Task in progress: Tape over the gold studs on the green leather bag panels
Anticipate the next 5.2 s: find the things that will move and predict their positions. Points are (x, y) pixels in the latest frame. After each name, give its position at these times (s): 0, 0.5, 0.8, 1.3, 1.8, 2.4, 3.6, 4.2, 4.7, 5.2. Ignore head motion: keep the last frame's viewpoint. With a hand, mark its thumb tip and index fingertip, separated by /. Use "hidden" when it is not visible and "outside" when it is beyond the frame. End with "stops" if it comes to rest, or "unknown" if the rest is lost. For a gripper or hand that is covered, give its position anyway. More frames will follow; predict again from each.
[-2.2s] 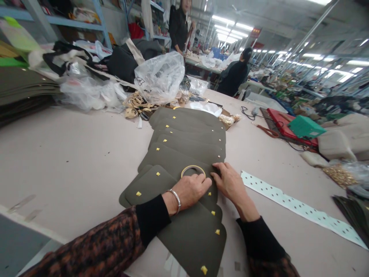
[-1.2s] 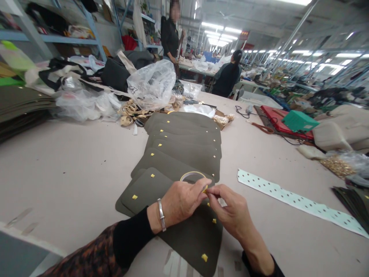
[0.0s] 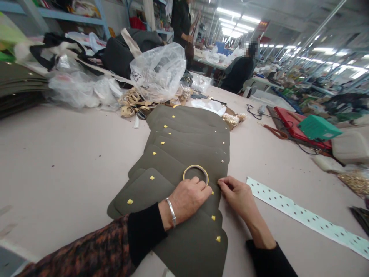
roll of yellow tape: (195, 177) (195, 176) (195, 176) (195, 173) (191, 165) (200, 172) (209, 179) (200, 175) stops
left hand: (206, 194)/(204, 196) (205, 193)/(204, 195) (205, 192)/(204, 193) (205, 189)/(204, 191) (201, 179)/(201, 181) (211, 185)/(218, 180) (222, 194)/(218, 197) (211, 193)/(209, 194) (209, 191)/(208, 193) (212, 189)/(211, 191)
right hand: (221, 182)/(218, 184) (225, 177)/(223, 175) (232, 175)/(231, 171) (223, 177)/(219, 177) (221, 181)/(218, 185) (218, 197)/(213, 198) (226, 187)/(225, 192) (221, 177)/(220, 179) (223, 181)/(217, 180) (220, 191)/(218, 197)

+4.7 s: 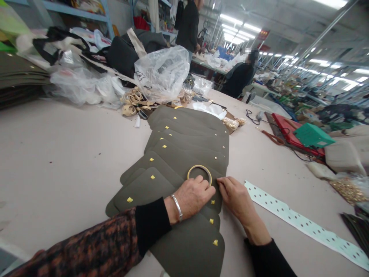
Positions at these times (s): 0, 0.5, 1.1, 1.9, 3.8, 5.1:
roll of yellow tape: (199, 177) (200, 179) (203, 184) (196, 176) (202, 172) (197, 167)
left hand: (208, 193)/(207, 195) (211, 191)/(210, 194) (216, 197)/(223, 183) (208, 191)/(205, 194) (205, 185)/(210, 185) (209, 181)/(207, 183)
right hand: (222, 184)/(216, 183) (219, 194)/(217, 200) (222, 198)/(215, 197) (219, 183)/(218, 186) (218, 190)/(216, 193) (220, 170)/(218, 173)

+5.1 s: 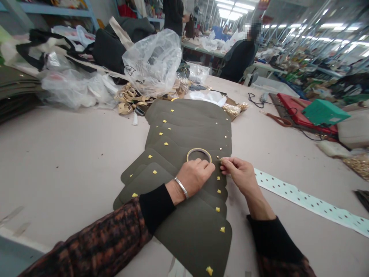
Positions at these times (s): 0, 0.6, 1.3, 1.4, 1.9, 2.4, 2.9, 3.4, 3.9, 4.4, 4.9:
roll of yellow tape: (199, 158) (198, 160) (198, 159) (198, 159) (203, 165) (209, 169) (209, 164) (199, 159) stops
left hand: (211, 171)/(210, 173) (210, 173)/(208, 175) (209, 170)/(209, 171) (210, 170)/(209, 170) (214, 173)/(224, 160) (219, 180)/(223, 175) (218, 173)/(216, 176) (210, 169)/(210, 171) (210, 172)/(210, 173) stops
right hand: (222, 159)/(220, 162) (218, 157)/(217, 160) (218, 157)/(216, 158) (218, 158)/(217, 160) (227, 174)/(223, 170) (227, 182)/(222, 183) (228, 170)/(228, 175) (227, 171)/(226, 175) (223, 176)/(222, 181) (222, 175)/(220, 179) (223, 174)/(223, 165)

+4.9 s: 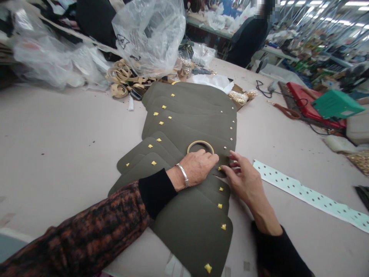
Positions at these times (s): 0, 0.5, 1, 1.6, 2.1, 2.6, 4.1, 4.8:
roll of yellow tape: (201, 152) (204, 150) (208, 152) (208, 154) (206, 151) (201, 146) (203, 147) (211, 155)
left hand: (213, 165)/(212, 165) (213, 165)/(214, 166) (218, 163)/(224, 159) (218, 165)/(230, 155) (218, 160)/(217, 165) (212, 160)/(211, 162) (214, 160)/(214, 160) (222, 168)/(227, 160)
right hand: (225, 167)/(227, 157) (221, 167)/(219, 172) (229, 166)/(222, 164) (228, 167)/(221, 167) (226, 163)/(221, 165) (231, 154)/(229, 157) (222, 166)/(218, 169) (228, 168)/(223, 168)

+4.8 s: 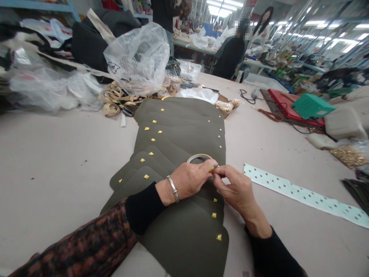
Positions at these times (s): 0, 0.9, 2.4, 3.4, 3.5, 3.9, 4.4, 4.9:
roll of yellow tape: (201, 163) (194, 157) (196, 156) (218, 164) (209, 158) (201, 154) stops
left hand: (211, 175)/(216, 167) (204, 171)/(203, 172) (206, 166)/(211, 163) (228, 172)/(229, 173) (225, 169)/(225, 169) (211, 167)/(210, 168) stops
right hand: (217, 174)/(213, 175) (222, 165)/(222, 168) (221, 178)/(217, 182) (206, 155)/(197, 155) unknown

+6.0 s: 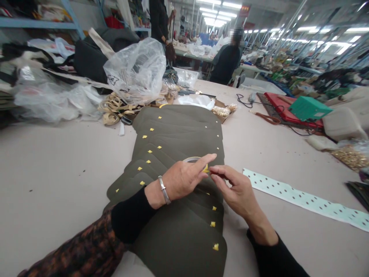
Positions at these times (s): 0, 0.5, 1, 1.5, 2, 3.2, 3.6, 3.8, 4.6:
roll of yellow tape: (195, 165) (195, 165) (195, 158) (195, 156) (193, 158) (193, 154) (200, 162) (201, 164) (197, 156)
left hand: (207, 175)/(215, 156) (206, 173)/(207, 175) (209, 169)/(207, 171) (204, 169)/(204, 170) (203, 168)/(203, 170) (202, 165)/(204, 167) (210, 171)/(218, 155) (213, 175)/(219, 161) (208, 170)/(206, 171)
right hand: (215, 177)/(210, 171) (216, 176)/(211, 177) (221, 165)/(222, 168) (219, 168)/(217, 168) (221, 171)/(217, 171) (218, 177)/(218, 184) (221, 172)/(216, 167) (218, 174)/(212, 173) (222, 160)/(222, 163)

